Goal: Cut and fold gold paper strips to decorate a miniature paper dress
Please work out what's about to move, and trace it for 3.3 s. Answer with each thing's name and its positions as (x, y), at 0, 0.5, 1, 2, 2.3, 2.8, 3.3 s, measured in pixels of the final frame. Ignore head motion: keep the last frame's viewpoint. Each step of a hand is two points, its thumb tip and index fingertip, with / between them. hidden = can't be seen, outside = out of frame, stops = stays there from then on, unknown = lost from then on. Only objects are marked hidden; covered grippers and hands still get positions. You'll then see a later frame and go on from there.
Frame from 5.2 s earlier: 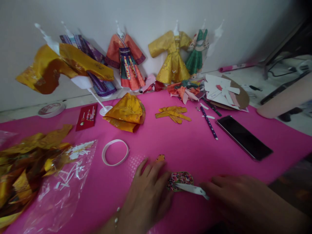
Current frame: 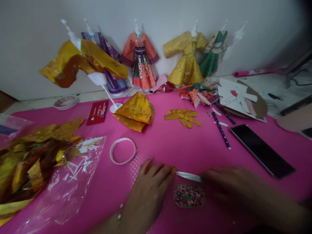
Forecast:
red-handled scissors: hidden hidden (220, 187) (220, 211) (219, 211) stops
gold strip decorated with rhinestones: (172, 170) (172, 169) (173, 170) (160, 168) stops
left hand: (173, 183)/(180, 174) (173, 182)/(180, 174) (169, 180)/(180, 174) (179, 201)/(184, 188) stops

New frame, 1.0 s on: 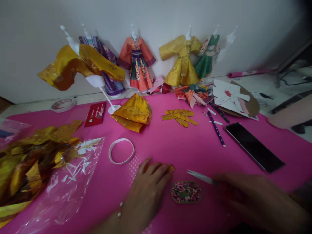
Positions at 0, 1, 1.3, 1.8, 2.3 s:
red-handled scissors: (215, 183) (216, 206) (215, 206) stops
gold strip decorated with rhinestones: (170, 168) (158, 167) stops
left hand: (166, 178)/(177, 172) (177, 197)/(181, 184) stops
right hand: (227, 193)/(211, 182) (234, 217)/(222, 218) (237, 217)/(220, 216) (234, 217)/(219, 215) (233, 216)/(217, 212)

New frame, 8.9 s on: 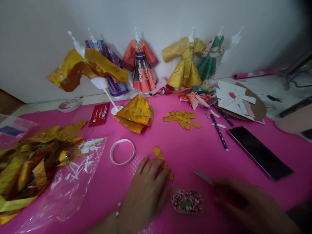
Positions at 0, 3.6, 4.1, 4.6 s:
red-handled scissors: (217, 186) hidden hidden (224, 215)
left hand: (168, 183)/(173, 174) (180, 207)/(174, 203) stops

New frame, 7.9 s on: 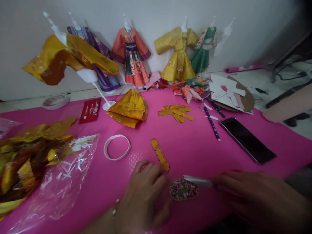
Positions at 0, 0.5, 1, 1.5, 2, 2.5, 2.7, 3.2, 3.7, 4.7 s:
red-handled scissors: (214, 185) (202, 176) (192, 168) (192, 168) (191, 167) (191, 167) (191, 168) (192, 168) (192, 168) hidden
left hand: (166, 192)/(169, 188) (157, 179)/(168, 169) (157, 178)/(169, 165) (157, 179)/(169, 164) (157, 178)/(169, 164) (157, 179)/(170, 165) (157, 179)/(169, 165) (157, 180)/(170, 165) (158, 180)/(170, 166) (158, 179)/(169, 169)

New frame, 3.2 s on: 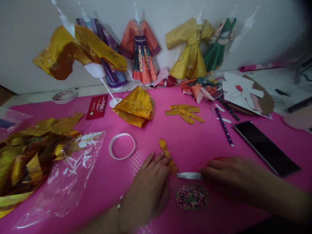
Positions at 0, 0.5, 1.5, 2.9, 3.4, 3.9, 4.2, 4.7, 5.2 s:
red-handled scissors: (204, 176) (204, 176) hidden (227, 152) stops
gold strip decorated with rhinestones: (169, 157) (169, 157) (169, 157) (169, 157) (168, 159) (168, 159) (172, 162) (156, 163) (156, 155)
left hand: (163, 185)/(178, 170) (165, 184)/(178, 170) (164, 183)/(177, 174) (160, 163)/(160, 169) (156, 157)/(157, 162) (157, 156)/(156, 144) (167, 168)/(172, 159) (161, 159)/(170, 160) (163, 157)/(170, 166)

